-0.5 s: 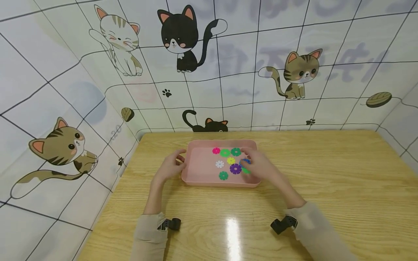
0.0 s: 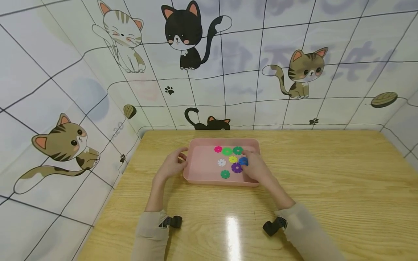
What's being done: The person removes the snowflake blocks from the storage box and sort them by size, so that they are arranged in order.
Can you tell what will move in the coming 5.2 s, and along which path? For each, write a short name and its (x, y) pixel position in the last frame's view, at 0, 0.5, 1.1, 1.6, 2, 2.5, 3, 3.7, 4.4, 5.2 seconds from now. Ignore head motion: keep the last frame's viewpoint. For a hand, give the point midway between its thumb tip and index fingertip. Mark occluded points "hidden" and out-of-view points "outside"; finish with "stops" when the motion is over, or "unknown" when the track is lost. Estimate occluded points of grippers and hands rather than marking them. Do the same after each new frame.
blue snowflake block: (243, 161) (239, 163) (239, 163) (238, 160) (242, 154) (255, 148) (271, 143) (274, 147) stops
right hand: (245, 159) (241, 161) (239, 163) (239, 159) (245, 153) (258, 145) (275, 141) (278, 146) (279, 146) (279, 140)

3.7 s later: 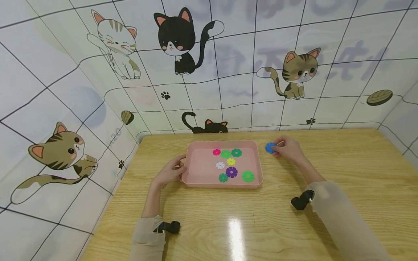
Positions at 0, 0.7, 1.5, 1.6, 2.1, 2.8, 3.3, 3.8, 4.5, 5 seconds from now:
light green snowflake block: (248, 176) (248, 176) (248, 176) (248, 176) (248, 176) (248, 176) (248, 176) (245, 177) (239, 178) (237, 165)
right hand: (275, 146) (276, 146) (276, 141) (275, 140) (264, 142) (244, 162) (243, 173) (249, 177) (244, 175) (242, 164)

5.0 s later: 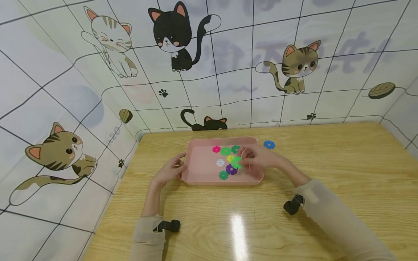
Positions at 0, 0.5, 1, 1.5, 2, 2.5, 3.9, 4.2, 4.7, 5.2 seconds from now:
light green snowflake block: (237, 162) (247, 146) (266, 140) (283, 142) (283, 144) stops
right hand: (242, 161) (252, 144) (272, 138) (288, 140) (288, 143) (286, 143) (269, 136) (258, 139) (241, 152) (233, 165)

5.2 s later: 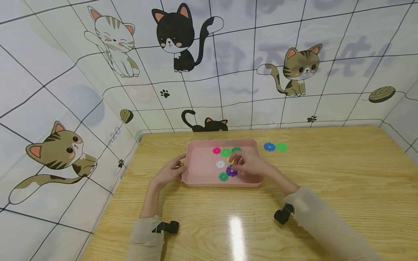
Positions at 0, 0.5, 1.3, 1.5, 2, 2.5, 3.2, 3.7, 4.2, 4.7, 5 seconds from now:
purple snowflake block: (232, 171) (232, 171) (232, 166) (233, 162) (245, 153) (266, 143) (295, 143) (295, 146) stops
right hand: (234, 166) (234, 172) (236, 163) (238, 160) (250, 151) (272, 140) (302, 140) (300, 145) (301, 145) (303, 141) (299, 136)

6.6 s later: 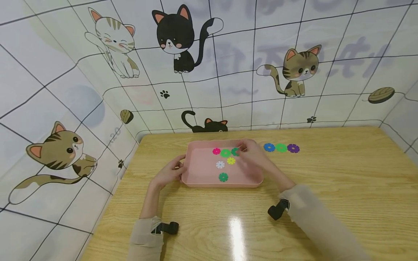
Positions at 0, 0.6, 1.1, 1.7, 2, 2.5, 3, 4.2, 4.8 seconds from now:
dark green snowflake block: (236, 152) (236, 151) (235, 152) (232, 151) (233, 149) (246, 144) (270, 140) (306, 147) (305, 149)
right hand: (238, 150) (240, 150) (238, 152) (236, 148) (238, 147) (252, 142) (277, 138) (313, 144) (312, 145)

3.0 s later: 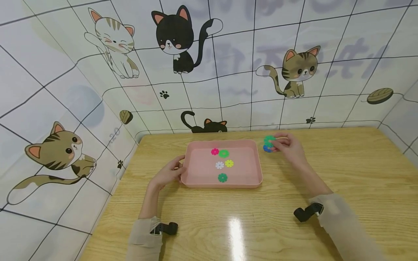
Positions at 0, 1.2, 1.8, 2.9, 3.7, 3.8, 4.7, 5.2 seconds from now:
dark green snowflake block: (270, 141) (306, 148) (304, 149) hidden (304, 149) stops
right hand: (276, 139) (312, 145) (311, 146) (286, 136) (244, 145) (240, 146) (226, 152) (227, 153)

